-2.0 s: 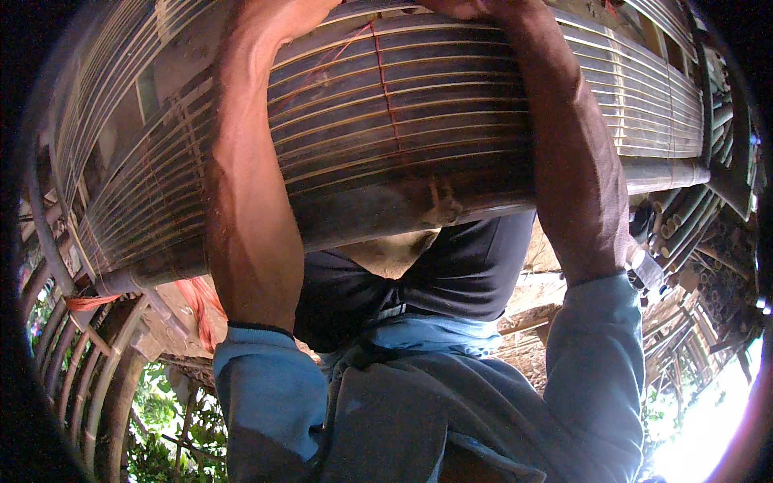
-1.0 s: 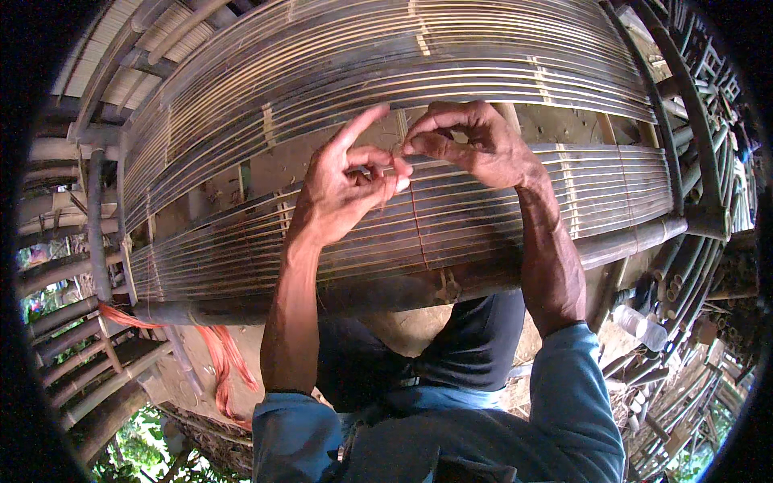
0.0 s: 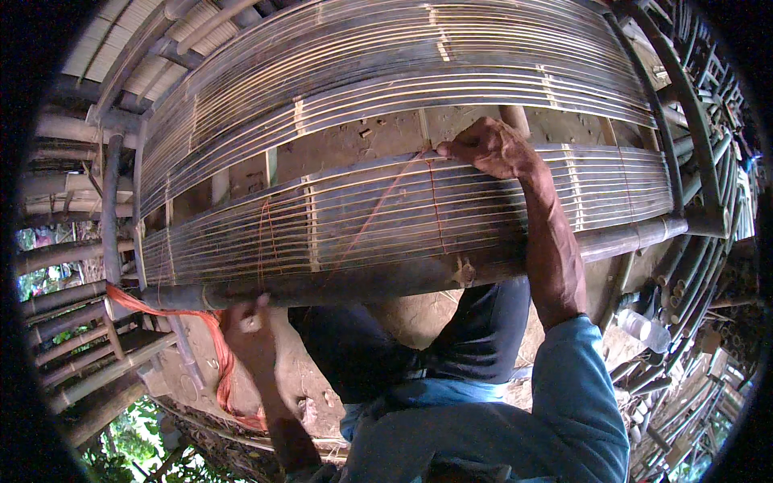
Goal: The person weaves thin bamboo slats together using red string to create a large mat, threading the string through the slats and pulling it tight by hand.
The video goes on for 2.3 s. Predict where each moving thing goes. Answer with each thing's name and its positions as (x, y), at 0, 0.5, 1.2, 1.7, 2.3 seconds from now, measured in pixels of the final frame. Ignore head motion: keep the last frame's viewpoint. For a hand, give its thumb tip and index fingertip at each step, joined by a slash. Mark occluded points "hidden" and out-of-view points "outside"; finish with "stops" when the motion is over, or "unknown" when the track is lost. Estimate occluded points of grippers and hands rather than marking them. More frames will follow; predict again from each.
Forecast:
thin red string: (384, 199) (376, 228) (390, 262) (428, 198) (428, 198)
thin red string: (266, 235) (266, 235) (266, 235) (266, 235) (254, 251)
left hand: (267, 300)/(252, 303) (346, 297)/(344, 307) (339, 366)/(343, 379) (248, 279)/(250, 286) (246, 287)/(253, 285)
right hand: (450, 147)/(453, 144) (434, 153)/(445, 151) (390, 262)/(415, 241) (396, 334)/(414, 319) (369, 237)/(369, 231)

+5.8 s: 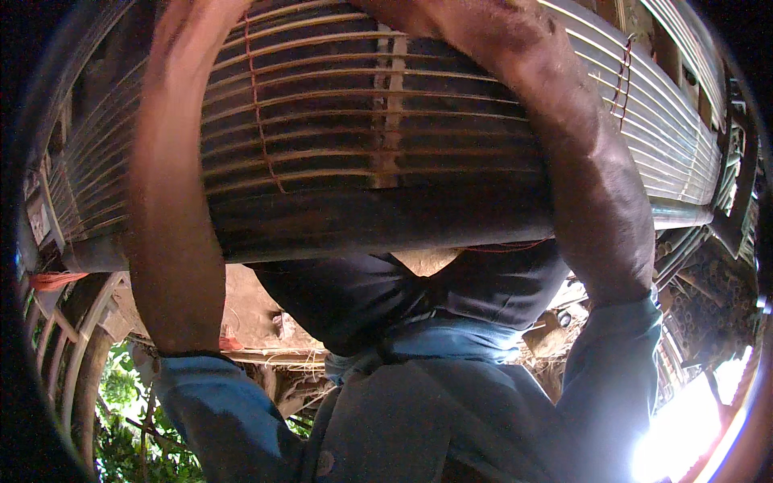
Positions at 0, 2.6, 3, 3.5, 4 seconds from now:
thin red string: (255, 91) (264, 97) (271, 89) (275, 94) (276, 102)

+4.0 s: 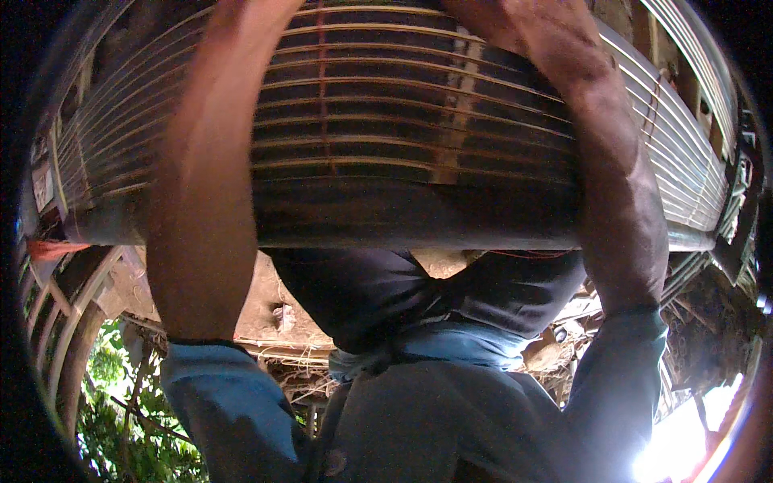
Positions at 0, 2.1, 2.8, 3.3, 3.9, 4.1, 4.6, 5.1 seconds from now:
thin red string: (322, 85) hidden hidden (312, 88) (281, 61) (291, 68) (331, 97) hidden
right hand: outside outside (499, 20)/(497, 17) outside/(416, 7) outside/(406, 3) outside/(417, 5) (418, 3)/outside (412, 12)/(422, 27)

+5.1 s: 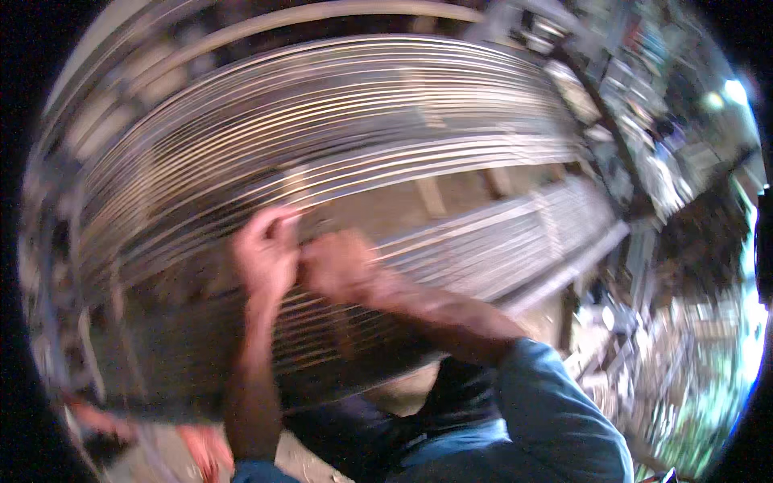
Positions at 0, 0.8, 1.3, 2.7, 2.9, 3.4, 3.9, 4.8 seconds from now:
left hand: (292, 217)/(293, 212) (284, 223)/(281, 219) (329, 201)/(323, 195) (261, 222)/(263, 215) (260, 222)/(262, 214) (260, 223)/(262, 216) (271, 222)/(273, 215) (286, 205)/(277, 200)
right hand: (306, 275)/(316, 280) (296, 283)/(305, 288) (356, 221)/(353, 204) (283, 283)/(294, 277) (283, 282)/(295, 277) (280, 279)/(288, 271) (295, 281)/(305, 279) (336, 216)/(347, 198)

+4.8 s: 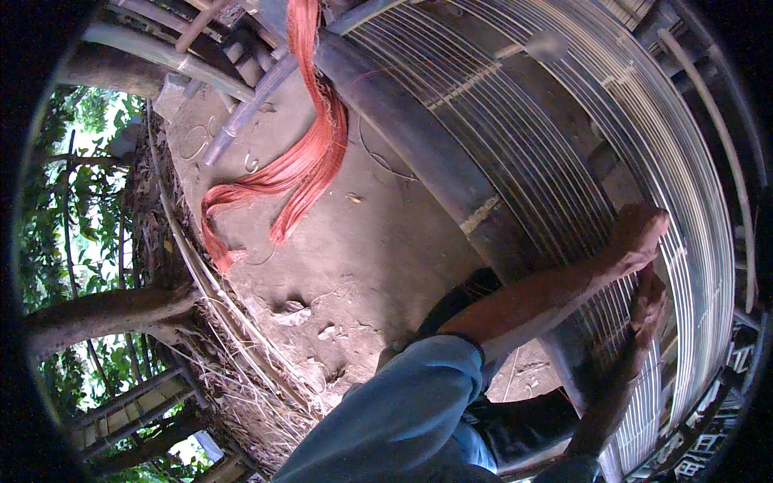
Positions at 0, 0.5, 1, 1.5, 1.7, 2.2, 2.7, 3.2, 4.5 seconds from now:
thin red string: hidden (593, 288) (585, 293) (590, 279) (584, 281) (581, 258) (576, 235) (585, 226) (583, 229)
left hand: (652, 239)/(656, 232) (652, 220)/(654, 222) (651, 225)/(655, 225) (647, 223)/(651, 225) (642, 218)/(646, 219) (647, 236)/(657, 236) (620, 187)/(621, 182) stops
right hand: (637, 274)/(638, 271) (636, 271)/(635, 265) (641, 276)/(634, 274) (634, 268)/(628, 273) (632, 264)/(627, 269) (629, 273)/(628, 266) (601, 259)/(602, 254) (605, 251)/(605, 251) (612, 248)/(607, 249)

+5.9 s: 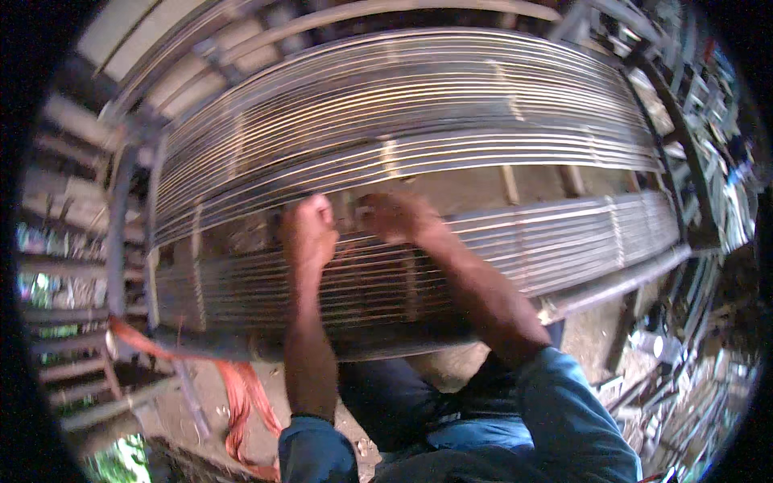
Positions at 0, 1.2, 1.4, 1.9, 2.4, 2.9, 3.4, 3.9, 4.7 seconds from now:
thin red string: (356, 266) (302, 255) (307, 258) (309, 267) (283, 314) (326, 317) (325, 297) stops
left hand: (316, 230)/(319, 226) (245, 314)/(241, 311) (204, 404)/(206, 410) (295, 336)/(267, 327) (245, 353)/(265, 356) (261, 366)/(290, 383) (242, 346)/(259, 350) (190, 265)/(186, 259) (202, 308)/(189, 305)
right hand: (361, 222)/(356, 207) (353, 218)/(346, 218) (365, 215)/(356, 209) (364, 230)/(385, 234) (398, 227)/(387, 205) (335, 275)/(326, 258) (336, 322)/(338, 311) (296, 311)/(291, 305) (230, 250)/(242, 240)

